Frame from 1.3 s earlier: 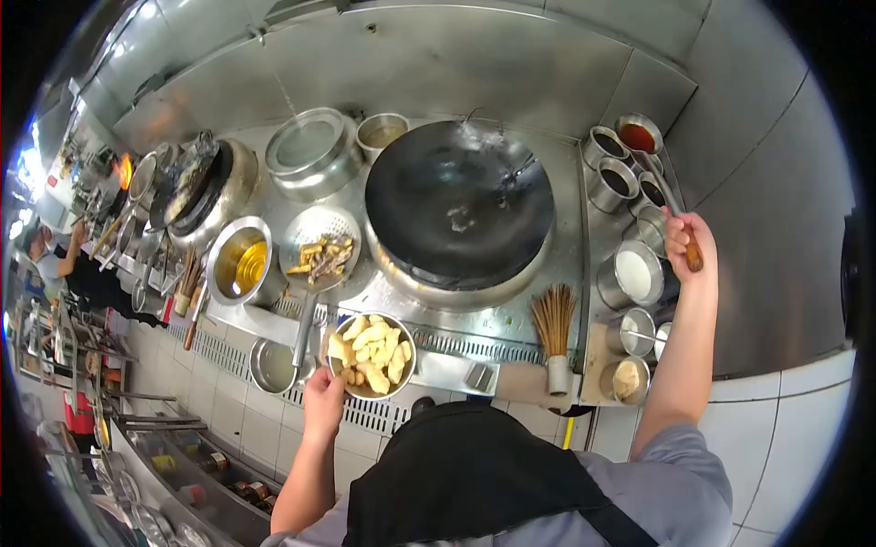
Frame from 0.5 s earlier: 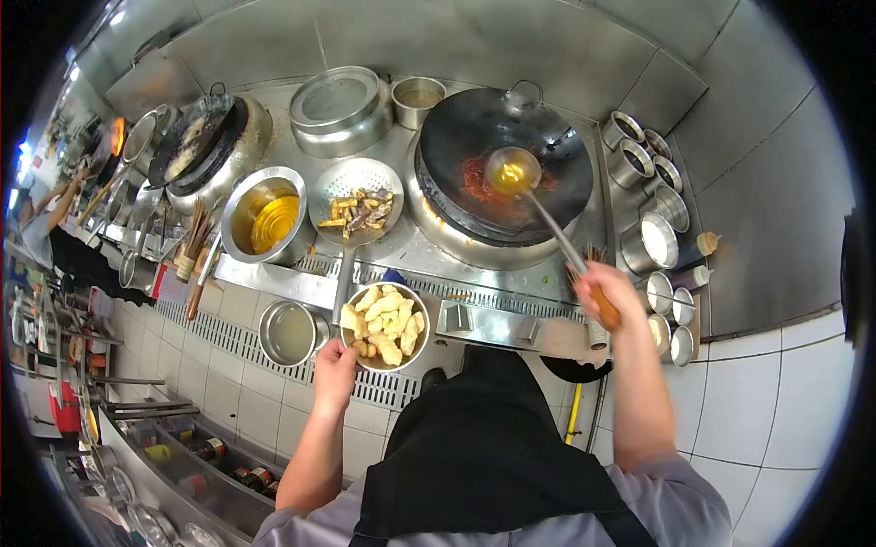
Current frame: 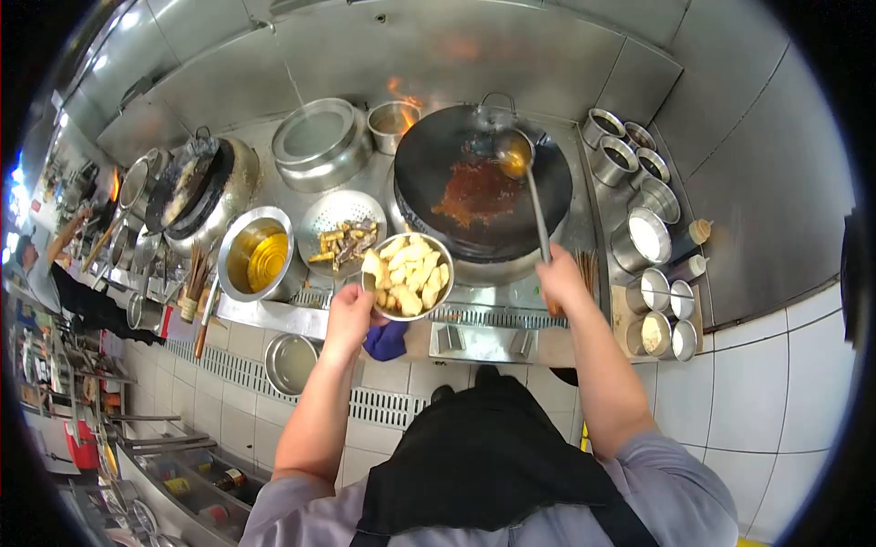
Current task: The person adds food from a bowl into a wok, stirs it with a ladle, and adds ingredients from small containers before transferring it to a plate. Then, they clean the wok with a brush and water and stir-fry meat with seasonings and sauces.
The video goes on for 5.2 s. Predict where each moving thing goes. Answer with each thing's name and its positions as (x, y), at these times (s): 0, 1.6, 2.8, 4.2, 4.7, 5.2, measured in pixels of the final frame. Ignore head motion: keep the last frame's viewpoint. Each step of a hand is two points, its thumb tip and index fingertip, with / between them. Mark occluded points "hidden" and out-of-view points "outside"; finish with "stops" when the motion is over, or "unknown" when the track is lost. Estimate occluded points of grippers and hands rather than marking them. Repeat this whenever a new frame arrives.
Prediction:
steel ladle with wooden handle: (534, 205) (403, 126) (308, 151) (682, 228) (678, 278) (682, 279)
small steel bowl: (408, 276) (298, 503) hidden hidden hidden hidden
batch of fried food pieces: (408, 275) (487, 192) stops
left hand: (371, 289)/(377, 296) (305, 523)/(304, 515) outside (513, 254)/(500, 247) (634, 248)/(624, 255) (634, 249)/(635, 259)
right hand: (539, 265)/(539, 251) (432, 131)/(435, 136) (309, 147)/(316, 148) (681, 325)/(683, 305) (676, 359)/(684, 335) (680, 360)/(687, 336)

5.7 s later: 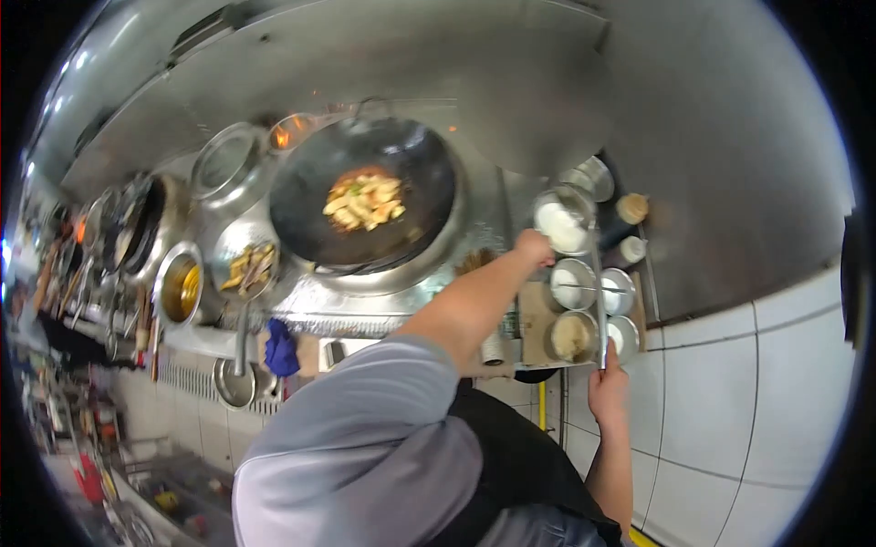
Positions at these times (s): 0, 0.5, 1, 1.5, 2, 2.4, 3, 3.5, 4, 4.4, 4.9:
black wok: (363, 193) (363, 193) (363, 193) (363, 193) (363, 193) (363, 193) (363, 193) (363, 193) (363, 193) (364, 185) (349, 211)
steel ladle with wooden handle: (597, 271) (597, 268) (599, 276) (608, 272) (608, 281) (608, 283) (404, 242) (370, 253) (388, 249) (371, 240) (372, 250)
blue cloth: (281, 349) (281, 349) (281, 349) (281, 349) (281, 349) (284, 339) (293, 351) (272, 338) (318, 304) (352, 272) (352, 307)
batch of fried food pieces: (363, 201) (363, 201) (363, 201) (363, 201) (363, 201) (363, 201) (363, 201) (334, 214) (349, 219) (365, 200) (354, 184)
left hand: (550, 249)/(550, 256) (549, 241)/(553, 252) (548, 237)/(550, 250) (536, 259)/(534, 268) (407, 324)/(407, 327) (290, 351)/(269, 335) (278, 345)/(275, 339) (246, 338)/(264, 314) (288, 279)/(320, 284) (345, 253)/(350, 251) (340, 295)/(344, 291)
right hand: (593, 378)/(606, 344) (597, 380)/(612, 346) (600, 376)/(614, 345) (611, 367)/(619, 335) (612, 366)/(610, 341) (612, 366)/(613, 348) (441, 322)/(439, 303) (408, 320)/(402, 295) (438, 317)/(428, 295) (434, 321)/(426, 283) (453, 330)/(442, 287)

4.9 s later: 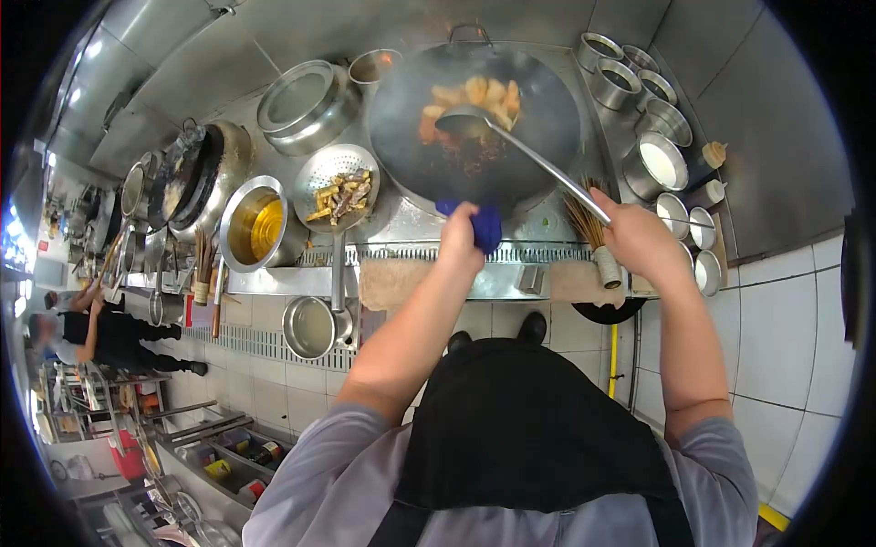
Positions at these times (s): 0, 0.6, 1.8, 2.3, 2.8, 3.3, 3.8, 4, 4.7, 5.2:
black wok: (474, 130) (474, 127) (476, 133) (477, 135) (474, 124) (476, 118) (472, 120) (467, 142) (409, 125) (409, 125)
steel ladle with wooden handle: (534, 156) (534, 153) (551, 167) (540, 176) (543, 174) (539, 179) (532, 158) (531, 140) (301, 200) (270, 217)
blue cloth: (480, 226) (477, 219) (483, 227) (484, 226) (482, 207) (477, 200) (483, 204) (482, 262) (408, 307) (373, 331)
batch of fried food pieces: (472, 107) (473, 104) (471, 109) (469, 109) (469, 113) (468, 119) (464, 116) (461, 75) (465, 121) (465, 121)
left hand: (478, 209)/(481, 205) (473, 202)/(478, 201) (479, 201)/(482, 198) (476, 202)/(478, 199) (477, 188)/(480, 187) (472, 181)/(477, 180) (477, 187)/(481, 187) (483, 230)/(483, 220) (420, 291)/(438, 279) (371, 306)/(390, 302)
right hand: (616, 233)/(603, 194) (618, 233)/(600, 197) (644, 249)/(621, 198) (637, 262)/(609, 214) (633, 256)/(605, 211) (635, 271)/(611, 225) (611, 236)/(587, 200) (610, 244)/(593, 199) (410, 258)/(383, 211) (331, 252)/(316, 221)

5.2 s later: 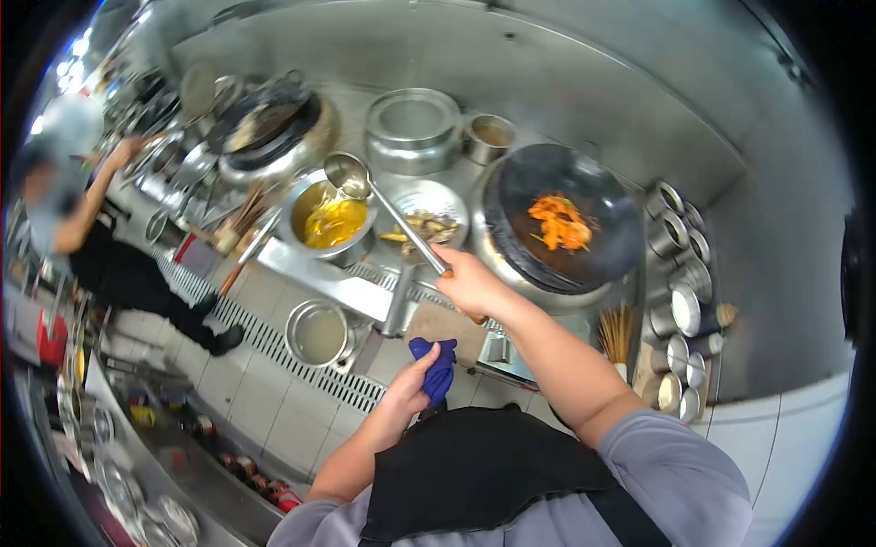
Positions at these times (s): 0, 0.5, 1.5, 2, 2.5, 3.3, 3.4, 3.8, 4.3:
black wok: (569, 216) (590, 216) (607, 242) (603, 237) (594, 224) (592, 233) (591, 227) (596, 232) (606, 240)
steel ladle with wooden handle: (396, 219) (629, 260) (630, 310) (623, 303) (622, 311) (648, 270) (631, 275) (630, 304) (628, 308)
blue cloth: (437, 369) (546, 292) (559, 302) (553, 294) (557, 284) (547, 298) (552, 282) (556, 286) (559, 302)
batch of fried food pieces: (561, 223) (561, 223) (578, 229) (577, 230) (575, 226) (561, 223) (563, 222) (559, 227) (587, 232)
left hand: (439, 345)/(452, 348) (538, 260)/(557, 282) (559, 285)/(561, 285) (557, 280)/(558, 281) (561, 265)/(563, 269) (552, 281)/(551, 279) (554, 265)/(554, 265) (556, 264)/(558, 266) (561, 282)/(562, 282)
right hand: (445, 283)/(435, 247) (631, 345)/(642, 314) (672, 388)/(670, 352) (652, 375)/(649, 343) (655, 392)/(655, 358) (642, 345)/(650, 320) (625, 339)/(631, 318) (664, 391)/(665, 354) (668, 392)/(667, 357)

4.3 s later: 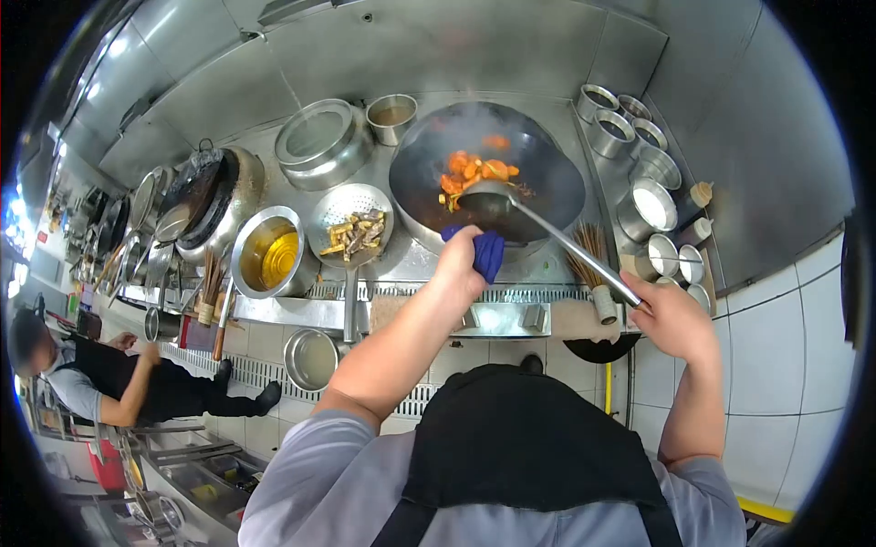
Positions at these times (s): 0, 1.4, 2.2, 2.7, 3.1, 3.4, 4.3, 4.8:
black wok: (486, 175) (481, 275) outside outside outside outside outside outside
steel ladle with wooden handle: (554, 232) (533, 309) outside outside outside outside outside outside
blue cloth: (486, 253) (468, 369) outside outside outside outside outside outside
batch of fried food pieces: (476, 174) (455, 257) outside outside outside stops
left hand: (480, 232)/(482, 232) (465, 351)/(465, 354) outside outside outside outside outside outside
right hand: (637, 311)/(623, 270) (618, 354)/(586, 346) outside outside outside outside outside outside

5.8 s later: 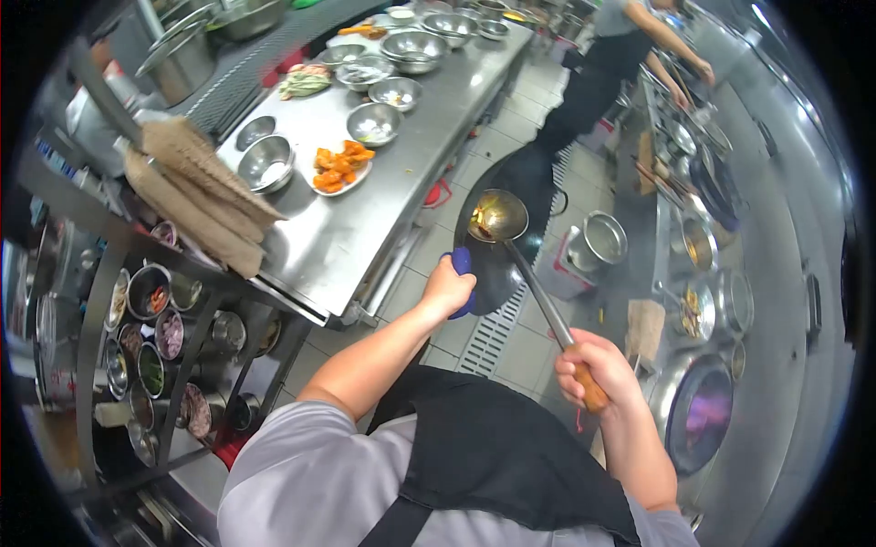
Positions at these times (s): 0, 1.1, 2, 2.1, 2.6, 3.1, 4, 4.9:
black wok: (504, 232) (414, 209) (420, 186) (424, 181) (534, 177) (707, 339) (737, 380) (737, 380)
steel ladle with wooden handle: (531, 280) (376, 154) (396, 147) (404, 151) (576, 212) (664, 430) (764, 369) (747, 310)
blue cloth: (461, 283) (392, 301) (396, 282) (398, 278) (469, 253) (649, 334) (671, 357) (674, 321)
left hand: (466, 276)/(460, 268) (397, 287)/(396, 278) (403, 266)/(401, 262) (405, 262)/(404, 256) (482, 242)/(486, 241) (662, 334)/(661, 334) (678, 366)/(673, 362) (666, 327)/(676, 318)
right hand: (572, 355)/(558, 342) (479, 227)/(459, 184) (483, 243)/(470, 203) (483, 247)/(468, 212) (597, 354)/(580, 334) (595, 466)/(591, 477) (750, 397)/(754, 394) (743, 321)/(741, 322)

